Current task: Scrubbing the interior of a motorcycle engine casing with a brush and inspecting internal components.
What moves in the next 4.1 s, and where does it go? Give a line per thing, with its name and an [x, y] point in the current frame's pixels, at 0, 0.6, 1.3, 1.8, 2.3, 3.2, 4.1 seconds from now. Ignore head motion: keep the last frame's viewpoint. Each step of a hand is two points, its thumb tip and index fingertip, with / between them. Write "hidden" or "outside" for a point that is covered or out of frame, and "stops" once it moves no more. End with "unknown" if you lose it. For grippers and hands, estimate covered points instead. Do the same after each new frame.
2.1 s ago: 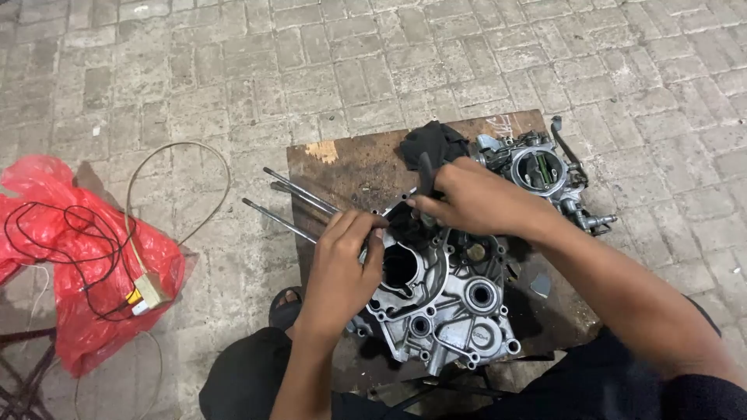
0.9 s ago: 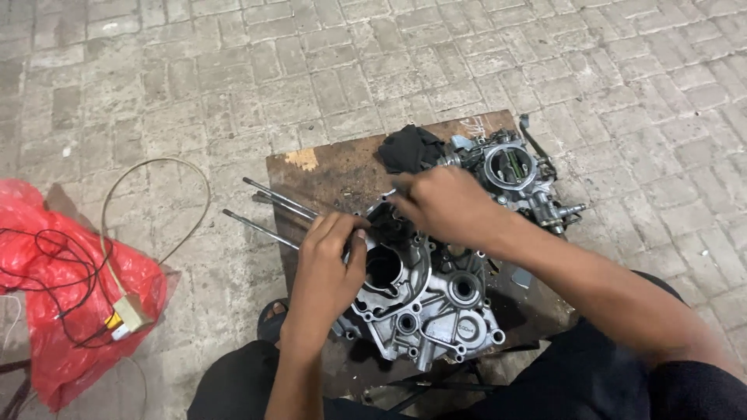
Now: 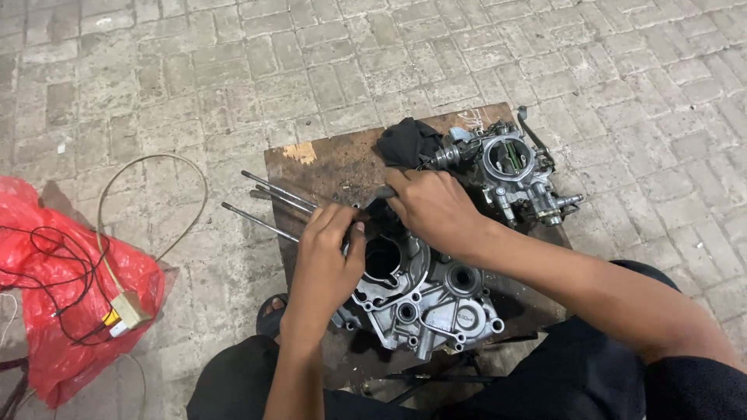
dark-handled paintbrush: [383, 196] [426, 196] [400, 174] [397, 187] [391, 195] [414, 194] [416, 185]
right hand: [391, 194]/[396, 187] [415, 198]/[411, 204] [378, 178]/[385, 206] [384, 190]/[392, 203] [377, 200]/[384, 212] [410, 199]/[415, 217] [415, 187]/[402, 190]

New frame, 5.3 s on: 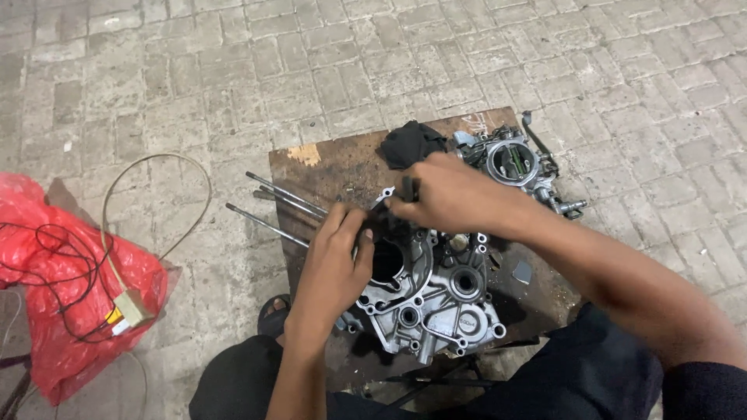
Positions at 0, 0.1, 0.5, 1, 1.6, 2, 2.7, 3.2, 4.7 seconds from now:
dark-handled paintbrush: [405, 196] [401, 195] [421, 195] [418, 195] [399, 204] [404, 207] [394, 209] [396, 210] [419, 208]
right hand: [395, 202]/[426, 220] [389, 205]/[416, 220] [403, 204]/[424, 222] [404, 203]/[419, 210] [396, 217]/[414, 207] [389, 200]/[410, 213] [387, 214]/[404, 212] [392, 211]/[406, 214] [409, 219]/[404, 215]

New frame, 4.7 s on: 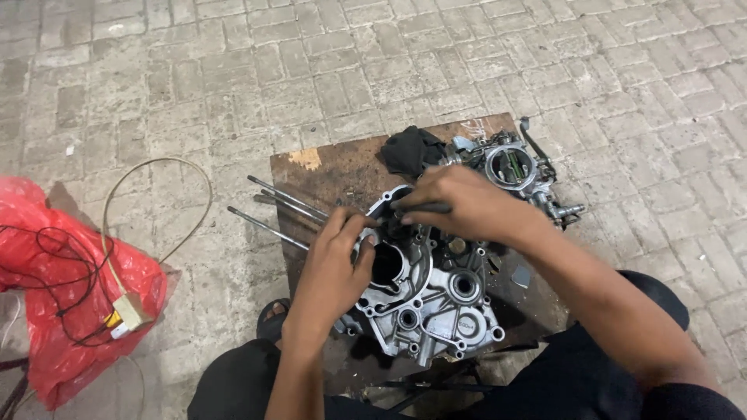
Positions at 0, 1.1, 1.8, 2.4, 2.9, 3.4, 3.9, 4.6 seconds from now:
silver engine casing: [412, 282] [418, 281] [407, 268] [406, 275] [412, 276] [400, 274] [400, 271] [410, 280]
dark-handled paintbrush: [418, 209] [474, 220] [559, 239] [493, 257] [516, 264] stops
left hand: [368, 238]/[379, 227] [366, 243]/[369, 226] [429, 287]/[422, 238] [424, 286]/[421, 260] [350, 269]/[334, 246] [350, 277]/[322, 241] [338, 286]/[320, 243] [345, 296]/[328, 258]
right hand: [409, 220]/[404, 216] [453, 220]/[448, 230] [524, 239]/[536, 243] [478, 283]/[497, 273] [480, 306]/[469, 277] [454, 342]/[472, 272] [452, 300]/[464, 256] [445, 290]/[466, 252]

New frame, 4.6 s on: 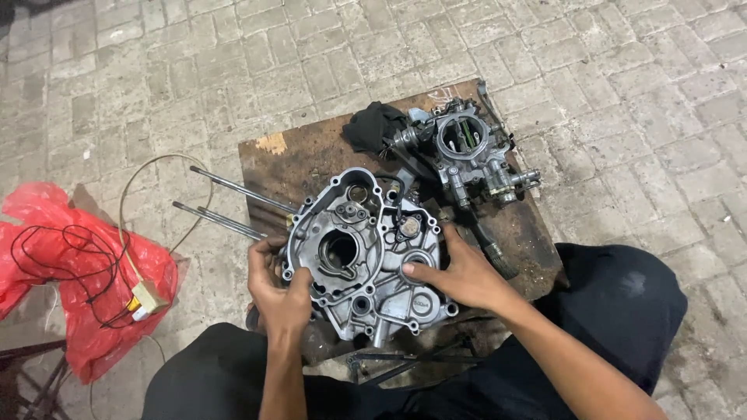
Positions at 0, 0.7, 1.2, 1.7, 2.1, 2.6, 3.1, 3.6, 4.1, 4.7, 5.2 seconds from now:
silver engine casing: [368, 259] [385, 215] [326, 168] [275, 277] [280, 284] [301, 261] [296, 276] [309, 275] [311, 283] [300, 269] [315, 242]
left hand: [306, 276]/[287, 241] [367, 160]/[330, 117] [327, 50]/[289, 77] [284, 179]/[248, 197] [302, 192]/[270, 195] [326, 179]/[278, 182] [302, 177]/[287, 186] [304, 167]/[277, 159] [251, 211]/[238, 179] [194, 244]/[234, 209] [238, 250]/[230, 222]
right hand: [395, 266]/[436, 229] [454, 190]/[437, 188] [405, 175]/[389, 196] [339, 249]/[320, 273] [342, 255]/[324, 291] [366, 250]/[356, 284] [379, 252]/[383, 271] [373, 264]/[369, 267] [382, 315]/[357, 242] [360, 346]/[355, 227] [397, 275]/[384, 196]

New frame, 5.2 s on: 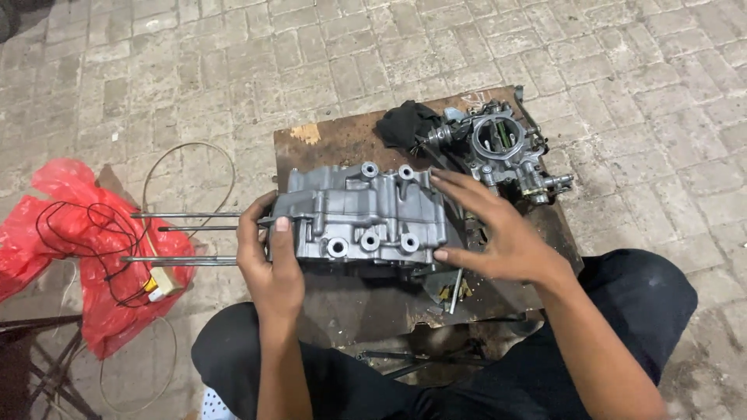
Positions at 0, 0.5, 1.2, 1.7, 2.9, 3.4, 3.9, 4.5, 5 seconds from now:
silver engine casing: [356, 219] [355, 235] [342, 233] [352, 228] [355, 243] [357, 245] [358, 241] [362, 231] [369, 216]
metal carburetor: [503, 149] [503, 149] [503, 149] [503, 149] [518, 147] [532, 145] [525, 146] [495, 147] [486, 144]
left hand: [282, 220]/[274, 193] [272, 242]/[268, 210] [257, 260]/[250, 225] [319, 232]/[274, 180] [301, 245]/[296, 221] [302, 248]/[298, 227] [303, 239]/[299, 221] [310, 222]/[304, 209] [342, 214]/[319, 196]
right hand: [433, 258]/[426, 180] [430, 286]/[431, 197] [424, 274]/[413, 195] [449, 280]/[423, 206] [513, 184]/[531, 100] [537, 176]/[544, 104] [539, 177]/[541, 104] [480, 190]/[511, 104] [461, 174]/[500, 113]

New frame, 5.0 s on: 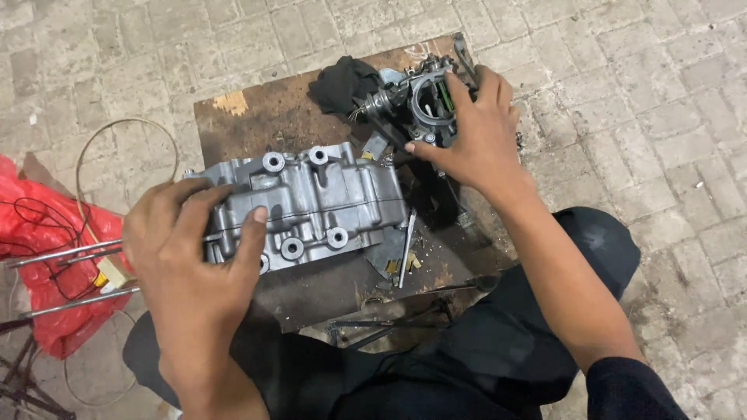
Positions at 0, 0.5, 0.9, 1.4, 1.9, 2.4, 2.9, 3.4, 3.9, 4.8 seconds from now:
metal carburetor: [439, 111] [440, 114] [438, 116] [441, 108] [437, 115] [449, 122] [463, 121] [502, 96] [544, 83] [429, 109]
black rag with wire brush: [345, 87] [345, 87] [345, 87] [345, 87] [345, 87] [359, 105] [353, 117] [336, 91] [302, 14] [325, 137]
left hand: [262, 213]/[233, 194] [270, 220]/[233, 195] [361, 199]/[333, 145] [358, 199]/[347, 150] [370, 177]/[352, 136] [329, 113]/[356, 74] [331, 124]/[341, 104] [329, 103]/[327, 82] [305, 18]/[288, 15] [311, 148]/[320, 120]
right hand: [413, 147]/[449, 74] [423, 150]/[452, 71] [417, 154]/[438, 86] [430, 124]/[449, 76] [421, 165]/[469, 65] [438, 166]/[470, 91] [451, 158]/[478, 97] [532, 112]/[533, 77] [588, 109]/[574, 73] [426, 151]/[453, 83]

